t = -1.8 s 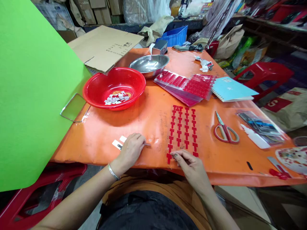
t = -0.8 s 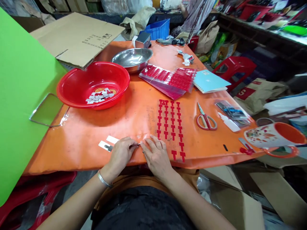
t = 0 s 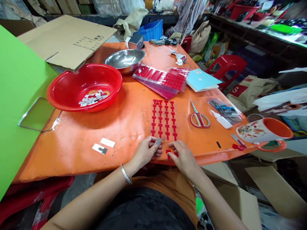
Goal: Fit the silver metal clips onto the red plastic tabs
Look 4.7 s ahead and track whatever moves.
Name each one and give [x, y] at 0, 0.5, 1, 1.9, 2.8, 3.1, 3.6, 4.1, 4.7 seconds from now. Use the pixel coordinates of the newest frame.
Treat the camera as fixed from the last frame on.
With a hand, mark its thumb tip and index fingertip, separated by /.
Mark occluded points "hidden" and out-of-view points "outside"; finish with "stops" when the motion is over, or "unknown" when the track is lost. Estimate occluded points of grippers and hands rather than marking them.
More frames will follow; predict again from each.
silver metal clip: [158, 142] [157, 142] [157, 142] [155, 141] [156, 143] [156, 143] [156, 144] [116, 111] hidden
red T-shaped tab: [169, 153] [176, 153] [161, 143] [159, 143] [157, 142] [157, 143] [157, 144] [117, 107] hidden
left hand: [161, 144]/[160, 143] [162, 143]/[160, 142] [165, 146]/[164, 141] [161, 146]/[162, 141] [159, 144]/[162, 142] [159, 145]/[163, 141] [158, 144]/[163, 144] [114, 113]/[119, 107] [79, 98]/[84, 90]
right hand: [171, 150]/[168, 149] [176, 150]/[178, 153] [159, 142]/[163, 142] [157, 142]/[161, 141] [161, 140]/[161, 140] [161, 139]/[162, 140] [158, 140]/[164, 134] [155, 140]/[155, 137] [125, 149]/[123, 152]

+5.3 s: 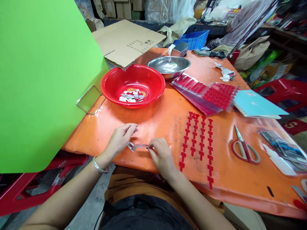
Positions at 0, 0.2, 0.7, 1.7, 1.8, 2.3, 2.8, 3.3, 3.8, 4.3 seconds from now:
silver metal clip: [142, 146] [155, 154] [165, 150] [186, 145] [185, 146] [183, 146] [185, 147] [190, 150] stops
red T-shaped tab: [181, 166] [181, 166] [181, 166] [181, 166] [181, 166] [183, 169] [197, 163] [193, 154] stops
left hand: [136, 127]/[139, 128] [157, 155]/[158, 156] [158, 150]/[161, 152] [182, 148]/[183, 148] [182, 148]/[183, 148] [181, 148]/[182, 148] [185, 150]/[186, 149] [197, 155]/[194, 152] [198, 156]/[195, 154] [192, 153]/[195, 153]
right hand: [151, 146]/[147, 149] [165, 156]/[158, 154] [177, 160]/[170, 148] [184, 163]/[182, 165] [184, 164]/[183, 166] [187, 168]/[186, 172] [196, 160]/[199, 162] [190, 153]/[195, 154] stops

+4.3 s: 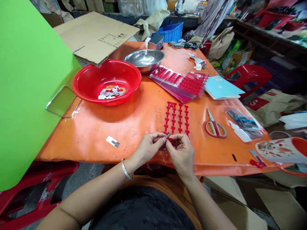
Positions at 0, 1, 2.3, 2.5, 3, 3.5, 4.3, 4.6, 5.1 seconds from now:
silver metal clip: [167, 136] [167, 139] [166, 139] [166, 140] [146, 118] hidden hidden hidden hidden
silver metal clip: [113, 142] [113, 142] [113, 142] [113, 142] [113, 142] [113, 142] [146, 147] [150, 147] [148, 145]
red T-shaped tab: [169, 139] [170, 138] [167, 138] [168, 138] [148, 116] hidden hidden hidden hidden
left hand: [168, 139]/[171, 138] [172, 141]/[172, 141] [172, 140]/[170, 141] [172, 141]/[170, 141] [143, 117]/[147, 117] [111, 116]/[111, 117] [140, 149]/[143, 150] [147, 147]/[149, 148] [146, 146]/[148, 147]
right hand: [167, 139]/[172, 139] [172, 137]/[174, 139] [167, 136]/[168, 137] [170, 133]/[169, 137] [172, 132]/[166, 134] [160, 142]/[158, 141] [148, 148]/[148, 151] [155, 149]/[152, 148] [150, 146]/[149, 147]

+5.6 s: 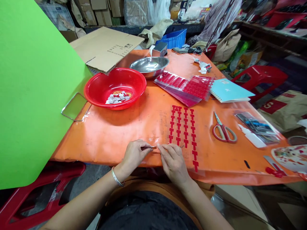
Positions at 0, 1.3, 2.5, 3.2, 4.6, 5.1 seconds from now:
silver metal clip: [152, 148] [166, 134] [170, 137] [170, 140] [171, 142] [171, 142]
red T-shaped tab: hidden [170, 147] [177, 141] [175, 143] stops
left hand: [152, 149]/[153, 149] [165, 136]/[166, 135] [173, 140]/[172, 137] [175, 143]/[177, 140] [176, 145]/[176, 144] [176, 144]/[177, 144]
right hand: [163, 154]/[157, 145] [172, 146]/[171, 147] [174, 141]/[180, 141] [173, 142]/[177, 142] [178, 140]/[179, 142] [176, 138]/[180, 139]

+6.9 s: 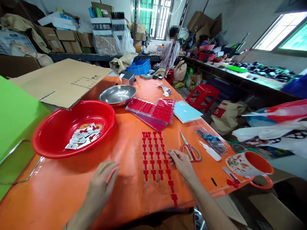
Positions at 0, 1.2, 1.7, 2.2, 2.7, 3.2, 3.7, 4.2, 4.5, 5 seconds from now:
red plastic basin: [74, 128] [76, 129] [86, 139] stops
left hand: [116, 172]/[119, 166] [68, 145]/[76, 142] [83, 167]/[80, 161] unknown
right hand: [169, 150]/[167, 155] [164, 162]/[163, 157] [163, 163]/[162, 157] [163, 163]/[162, 158] [165, 160]/[164, 152] [165, 158]/[165, 152] [164, 158]/[164, 152] [165, 158]/[164, 153] [165, 159]/[163, 153] [166, 161]/[164, 156]

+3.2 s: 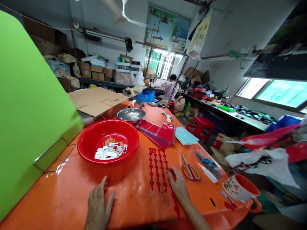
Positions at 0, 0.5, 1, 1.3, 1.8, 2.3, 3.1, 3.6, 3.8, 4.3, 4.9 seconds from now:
left hand: [112, 192]/[104, 178] [111, 192]/[106, 178] [111, 193]/[107, 181] [112, 192]/[110, 183] [115, 191]/[115, 186] [115, 191]/[115, 188] stops

